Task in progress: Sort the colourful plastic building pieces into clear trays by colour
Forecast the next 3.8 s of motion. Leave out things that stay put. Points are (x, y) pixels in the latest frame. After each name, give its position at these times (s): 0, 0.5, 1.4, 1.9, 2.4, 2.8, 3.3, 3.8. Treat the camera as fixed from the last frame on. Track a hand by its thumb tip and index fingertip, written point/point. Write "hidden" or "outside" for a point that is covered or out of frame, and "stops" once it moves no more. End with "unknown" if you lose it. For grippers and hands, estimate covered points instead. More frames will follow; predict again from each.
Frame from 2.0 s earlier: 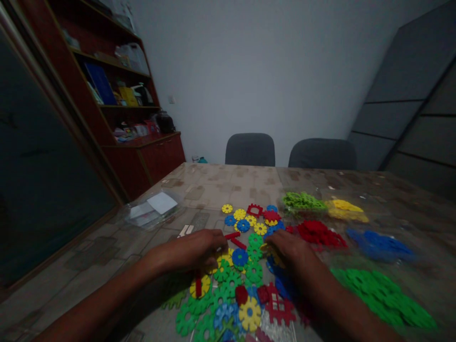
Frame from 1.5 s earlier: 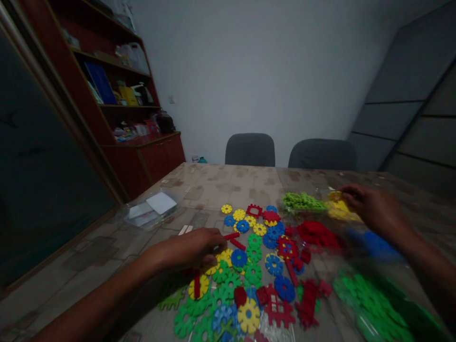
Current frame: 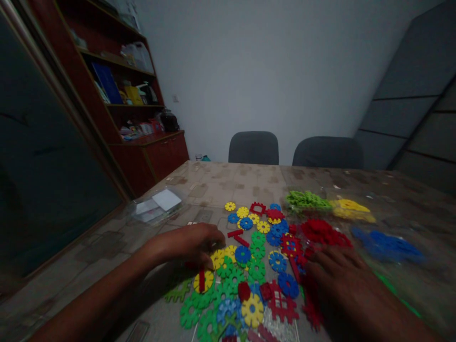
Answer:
blue plastic gear: (243, 255) (243, 255) (243, 255) (243, 255) (240, 251) (251, 269) (256, 259) hidden
left hand: (207, 269)/(222, 249) (208, 271)/(219, 255) (213, 250)/(224, 250) (213, 262)/(221, 256) (210, 284)/(230, 255) (212, 285)/(232, 255) (213, 271)/(226, 262) (211, 267)/(225, 265)
right hand: (328, 278)/(304, 275) (309, 277)/(293, 271) (251, 319)/(237, 298) (266, 284)/(257, 281) (253, 280)/(239, 256) (255, 283)/(248, 267) (262, 262)/(250, 265) (254, 281)/(245, 267)

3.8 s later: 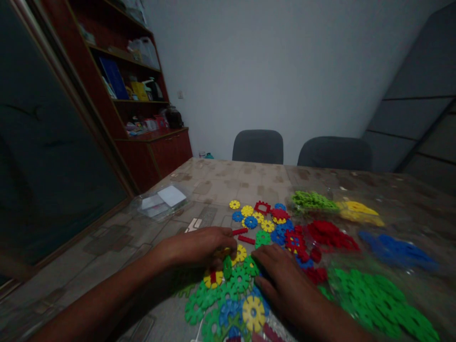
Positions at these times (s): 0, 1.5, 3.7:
left hand: (216, 264)/(230, 262) (222, 285)/(241, 274) (216, 260)/(234, 257)
right hand: (259, 279)/(250, 266) (283, 263)/(275, 263) unknown

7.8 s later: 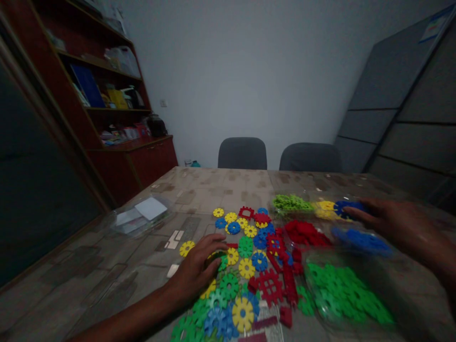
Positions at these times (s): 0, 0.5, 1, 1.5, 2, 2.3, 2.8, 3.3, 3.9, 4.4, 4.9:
left hand: (219, 257)/(228, 252) (220, 256)/(229, 252) (221, 278)/(232, 250) (218, 261)/(226, 258) (227, 307)/(239, 272) (228, 294)/(237, 279) outside/(231, 296) (202, 312)/(224, 292) (205, 290)/(217, 287) (195, 300)/(212, 283) (202, 262)/(212, 267)
right hand: (342, 211)/(347, 217) (346, 212)/(340, 219) (270, 326)/(248, 274) (262, 273)/(254, 277) (265, 284)/(251, 268) (260, 277)/(251, 278) (246, 334)/(235, 293) (242, 324)/(231, 309) (241, 337)/(237, 318) (234, 318)/(228, 310) (230, 298)/(217, 272)

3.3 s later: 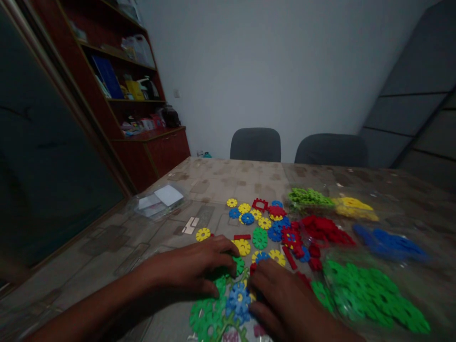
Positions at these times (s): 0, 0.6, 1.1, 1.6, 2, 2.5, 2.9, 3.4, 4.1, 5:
bunch of green plastic gears: (237, 267) (237, 267) (237, 267) (236, 271) (237, 269) (242, 274) (249, 261) (370, 257) hidden hidden
left hand: (218, 294)/(239, 278) (221, 274)/(232, 273) (211, 282)/(227, 269) (218, 248)/(227, 254) (217, 246)/(221, 254) (215, 253)/(223, 258) (216, 253)/(223, 257) (220, 253)/(227, 258) unknown
right hand: (256, 309)/(246, 294) (255, 320)/(251, 303) (249, 303)/(243, 295) (246, 285)/(232, 258) (245, 285)/(237, 272) (249, 289)/(238, 266) (249, 269)/(255, 277) (356, 246)/(381, 273) (257, 285)/(235, 268) (243, 268)/(243, 265)

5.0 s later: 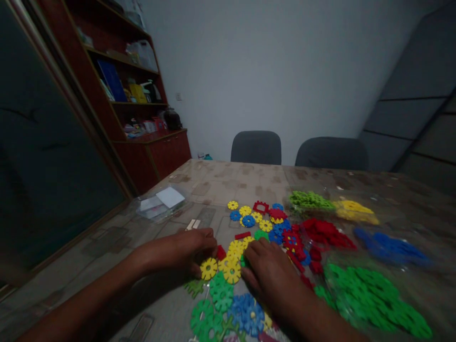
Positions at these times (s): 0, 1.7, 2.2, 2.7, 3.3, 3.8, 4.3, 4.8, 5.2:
yellow plastic gear: (232, 269) (365, 194) hidden hidden hidden hidden hidden hidden hidden
red square frame piece: (261, 207) (261, 207) (261, 207) (269, 212) (277, 216) (283, 221) (275, 220) (271, 207) (312, 208)
red toothed plastic piece: (278, 214) (278, 214) (278, 214) (278, 214) (285, 213) (287, 222) (277, 222) (276, 208) (317, 210)
left hand: (196, 276)/(210, 264) (217, 235)/(221, 235) (231, 226)/(240, 223) (261, 218)/(268, 209) (272, 212)/(282, 214) (284, 223)/(286, 218) (275, 220)/(278, 220) (267, 204)/(273, 207) (309, 205)/(310, 208)
right hand: (244, 270)/(244, 268) (364, 186)/(364, 191) (339, 235)/(327, 233) (293, 312)/(277, 318) (278, 310)/(267, 316) (275, 310)/(270, 310) (280, 313)/(271, 311) (284, 316)/(271, 312) (283, 315)/(272, 310)

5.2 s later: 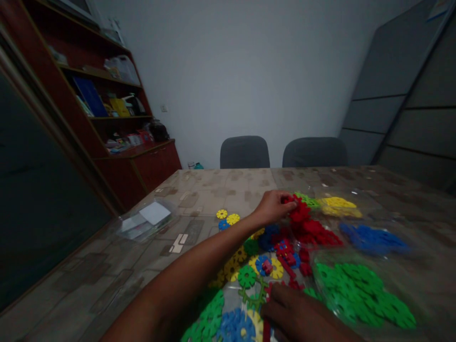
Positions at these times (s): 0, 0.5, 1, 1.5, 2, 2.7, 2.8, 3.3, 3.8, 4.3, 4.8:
blue plastic gear: hidden hidden hidden hidden (265, 246) (379, 222) (376, 235) hidden hidden hidden hidden
left hand: (294, 206)/(296, 209) (269, 240)/(272, 234) (231, 255)/(234, 259) (229, 256)/(232, 261) (228, 256)/(232, 262) (229, 255)/(232, 261) (229, 256)/(231, 261) (226, 247)/(231, 252) (226, 251)/(231, 254) stops
right hand: (277, 326)/(266, 322) (271, 324)/(265, 321) (282, 272)/(269, 273) (267, 253)/(255, 241) (266, 245)/(267, 246) (378, 213)/(377, 211) (378, 212)/(374, 209) (282, 244)/(267, 242) (266, 251)/(252, 246) (257, 225)/(257, 216) (259, 250)/(259, 241)

